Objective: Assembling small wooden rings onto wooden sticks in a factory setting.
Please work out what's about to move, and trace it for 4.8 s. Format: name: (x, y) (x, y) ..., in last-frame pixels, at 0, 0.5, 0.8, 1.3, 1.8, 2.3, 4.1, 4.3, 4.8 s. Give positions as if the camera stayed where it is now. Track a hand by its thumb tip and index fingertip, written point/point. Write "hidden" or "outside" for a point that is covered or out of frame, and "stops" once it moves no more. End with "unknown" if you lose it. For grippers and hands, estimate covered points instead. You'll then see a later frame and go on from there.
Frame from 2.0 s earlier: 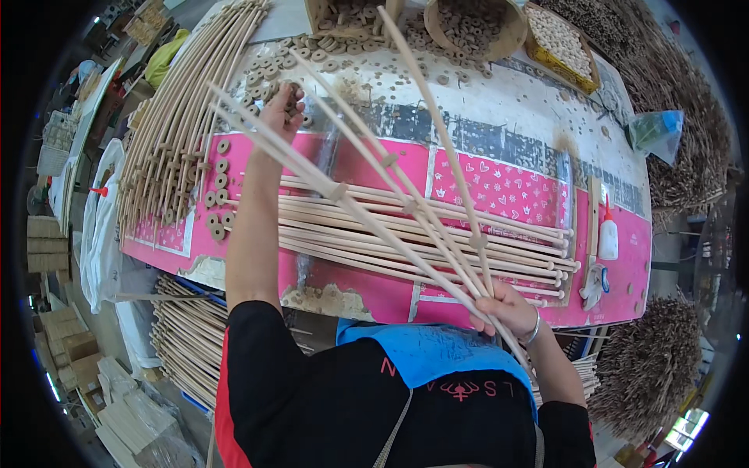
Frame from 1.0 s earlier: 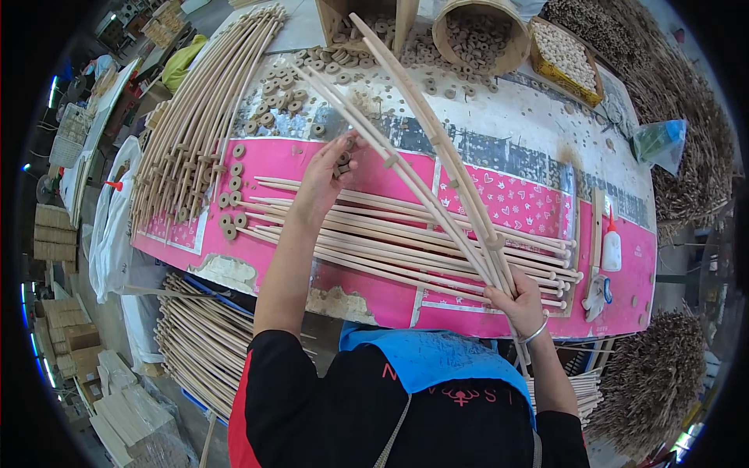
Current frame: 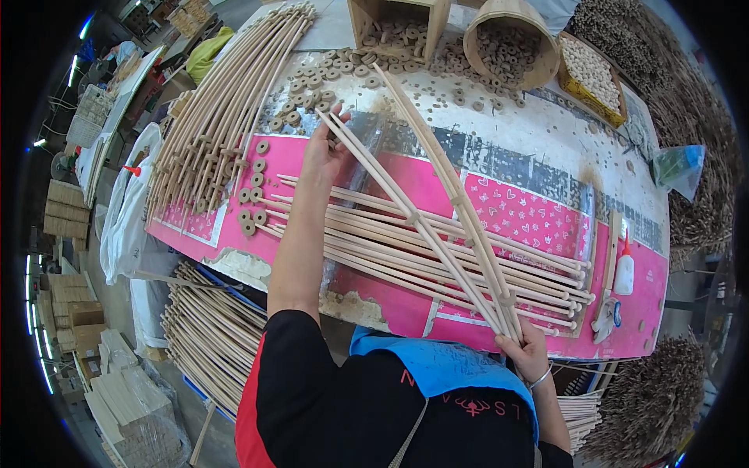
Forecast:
bunch of wooden sticks with rings: (451, 222) (450, 225) (452, 220) (442, 220) (455, 221) (449, 216) (505, 135) (483, 156) (476, 135)
single wooden stick: hidden hidden hidden hidden hidden hidden (445, 200) (431, 193) (422, 202)
handful of small wooden rings: (334, 135) (331, 134) (345, 141) (341, 138) (349, 151) (340, 141) (346, 151) (334, 155) (312, 150)
left hand: (326, 115)/(339, 108) (324, 111)/(340, 106) (343, 117)/(357, 113) (334, 112)/(357, 114) (340, 120)/(364, 121) (329, 105)/(353, 117) (331, 124)/(348, 132) (318, 130)/(337, 135) (295, 126)/(319, 133)
right hand: (498, 340)/(500, 318) (497, 338)/(498, 321) (495, 334)/(494, 321) (489, 335)/(495, 317) (486, 332)/(483, 323) (481, 331)/(477, 327) (537, 200)/(536, 186) (524, 191)/(526, 165) (526, 271)/(524, 252)

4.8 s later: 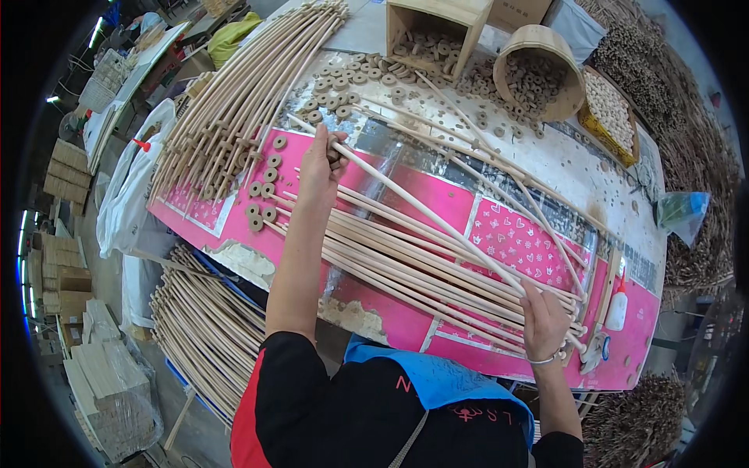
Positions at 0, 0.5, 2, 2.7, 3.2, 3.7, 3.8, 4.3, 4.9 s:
single wooden stick: (439, 222) (418, 256) (462, 184) hidden hidden hidden hidden hidden hidden
bunch of three wooden sticks: hidden hidden hidden (454, 245) (458, 195) (464, 247) (464, 250) (477, 249) (480, 234)
handful of small wooden rings: (334, 153) (340, 153) (454, 204) (321, 217) (291, 214) (337, 167) (339, 165) (349, 176) (389, 191)
left hand: (320, 126)/(343, 136) (322, 122)/(345, 137) (452, 161)/(472, 167) (319, 205)/(326, 188) (285, 194)/(299, 181) (327, 147)/(339, 139) (330, 145)/(343, 136) (351, 151)/(357, 142) (393, 173)/(399, 162)
right hand: (527, 300)/(529, 282) (488, 346)/(468, 356) (509, 234)/(497, 236) (509, 278)/(511, 264) (528, 292)/(531, 286) (515, 343)/(519, 338) (514, 345)/(517, 340) (514, 341)/(518, 336) (509, 336)/(508, 329)

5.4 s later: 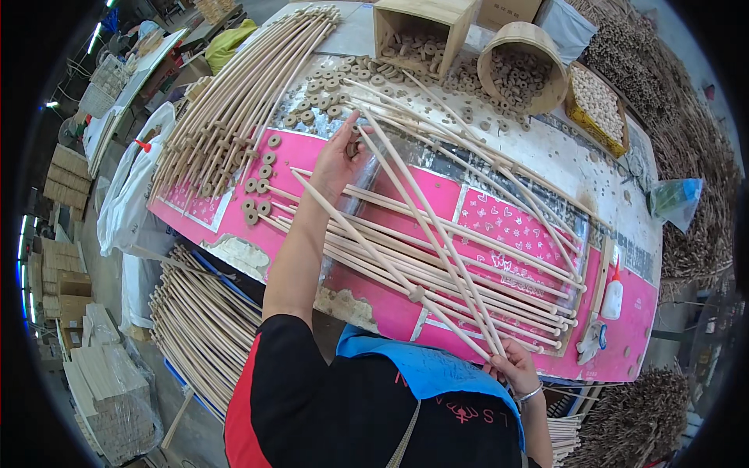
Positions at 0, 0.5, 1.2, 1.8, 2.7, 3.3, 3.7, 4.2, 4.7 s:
bunch of three wooden sticks: (442, 260) (444, 261) (477, 223) (450, 232) (439, 238) (478, 181) (478, 191) stops
bundle of long wooden sticks: hidden hidden hidden hidden hidden (439, 248) (439, 248) (446, 261) (463, 227)
handful of small wooden rings: (353, 144) (346, 154) (327, 128) (307, 103) hidden hidden hidden hidden hidden
left hand: (345, 125)/(358, 114) (349, 125)/(362, 132) (385, 178)/(395, 171) (298, 86)/(297, 61) (320, 100)/(313, 95) (413, 185)/(409, 165) (369, 220)/(376, 204) (398, 268)/(409, 259) (412, 239)/(422, 228)
right hand: (495, 356)/(491, 350) (497, 355)/(494, 351) (508, 314)/(507, 309) (511, 324)/(516, 300) (501, 318)/(504, 296) (520, 224)/(518, 200) (492, 288)/(507, 244) (489, 290)/(494, 270) (507, 339)/(513, 322)

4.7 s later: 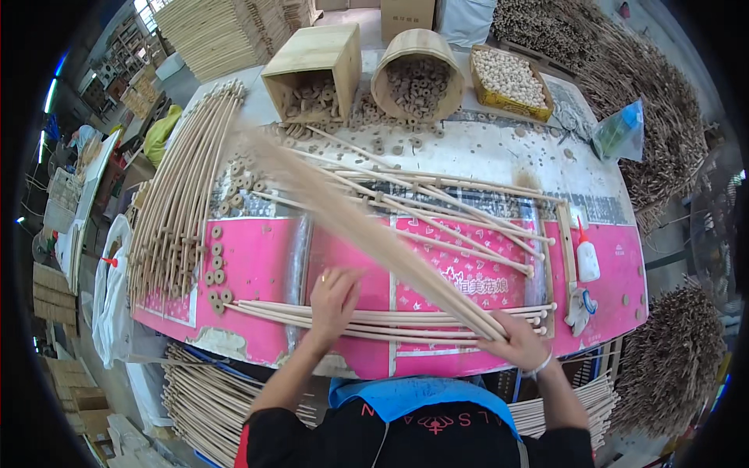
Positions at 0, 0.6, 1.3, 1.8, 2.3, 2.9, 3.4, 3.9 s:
bundle of long wooden sticks: (398, 257) (518, 225) (507, 217) (514, 218) (510, 213) (509, 219) (483, 220) (430, 237)
handful of small wooden rings: hidden hidden hidden hidden hidden (415, 136) (394, 139) (322, 159)
left hand: (358, 282)/(364, 270) (382, 159)/(387, 146) (414, 142)/(413, 134) (393, 148)/(394, 141) (399, 134)/(406, 125) (415, 145)/(414, 134) (395, 122)/(399, 124) (325, 141)/(331, 143)
right hand: (479, 346)/(482, 327) (503, 348)/(503, 344) (497, 343)/(496, 338) (498, 343)/(498, 337) (497, 342)/(497, 336) (498, 343)/(497, 337) (495, 346)/(497, 330) (488, 358)/(489, 337)

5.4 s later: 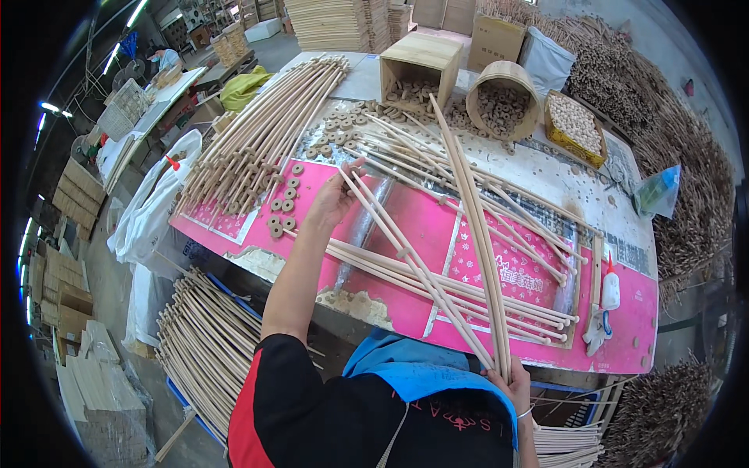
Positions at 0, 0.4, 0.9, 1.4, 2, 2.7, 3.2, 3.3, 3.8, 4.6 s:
bundle of long wooden sticks: (474, 260) (477, 260) (485, 162) (473, 168) (461, 211) (465, 215) (469, 190) (472, 175) (474, 187) (476, 206)
handful of small wooden rings: (350, 187) (351, 197) (376, 176) (362, 188) (353, 162) hidden hidden hidden hidden hidden
left hand: (344, 161)/(361, 161) (358, 174)/(368, 166) (376, 163)/(383, 156) (363, 174)/(367, 167) (354, 143)/(355, 137) (372, 156)/(371, 148) (400, 164)/(400, 153) (437, 181)/(438, 172) (358, 157)/(362, 152) (350, 159)/(358, 158)
right hand: (491, 371)/(495, 358) (487, 366)/(489, 353) (514, 250)/(515, 238) (516, 247)/(514, 234) (522, 304)/(522, 289) (516, 302)/(518, 291) (513, 272)/(515, 260) (513, 250)/(513, 237) (531, 256)/(532, 248) (537, 281)/(536, 273)

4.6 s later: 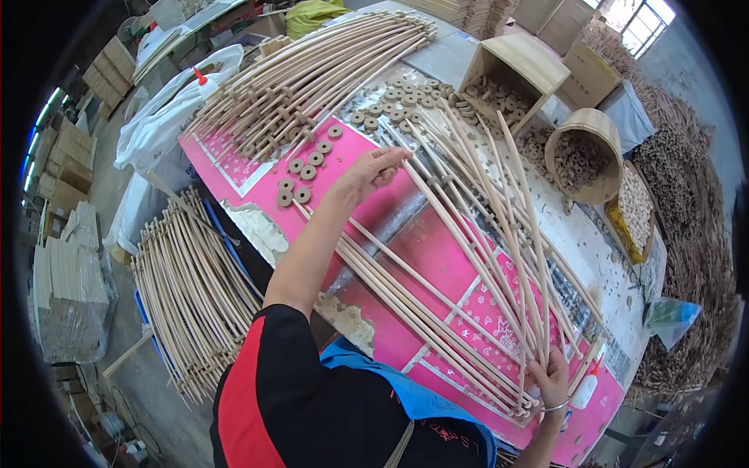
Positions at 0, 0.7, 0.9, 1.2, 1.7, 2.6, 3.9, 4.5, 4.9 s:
bundle of long wooden sticks: (509, 257) (515, 239) (524, 233) (520, 238) (520, 206) (491, 259) (471, 263) (542, 195) (544, 209)
left hand: (399, 147)/(408, 149) (430, 161)/(441, 165) (434, 140)/(452, 148) (429, 149)/(447, 163) (506, 244)/(513, 247) (358, 122)/(392, 125) (388, 132)/(395, 126) (468, 137)/(465, 130) (455, 130)/(452, 124)
right hand: (529, 363)/(532, 354) (527, 338)/(532, 329) (533, 336)/(537, 327) (528, 341)/(530, 333) (527, 306)/(531, 301) (525, 381)/(519, 372) (500, 373)/(498, 366) (559, 293)/(559, 282) (560, 301)/(561, 290)

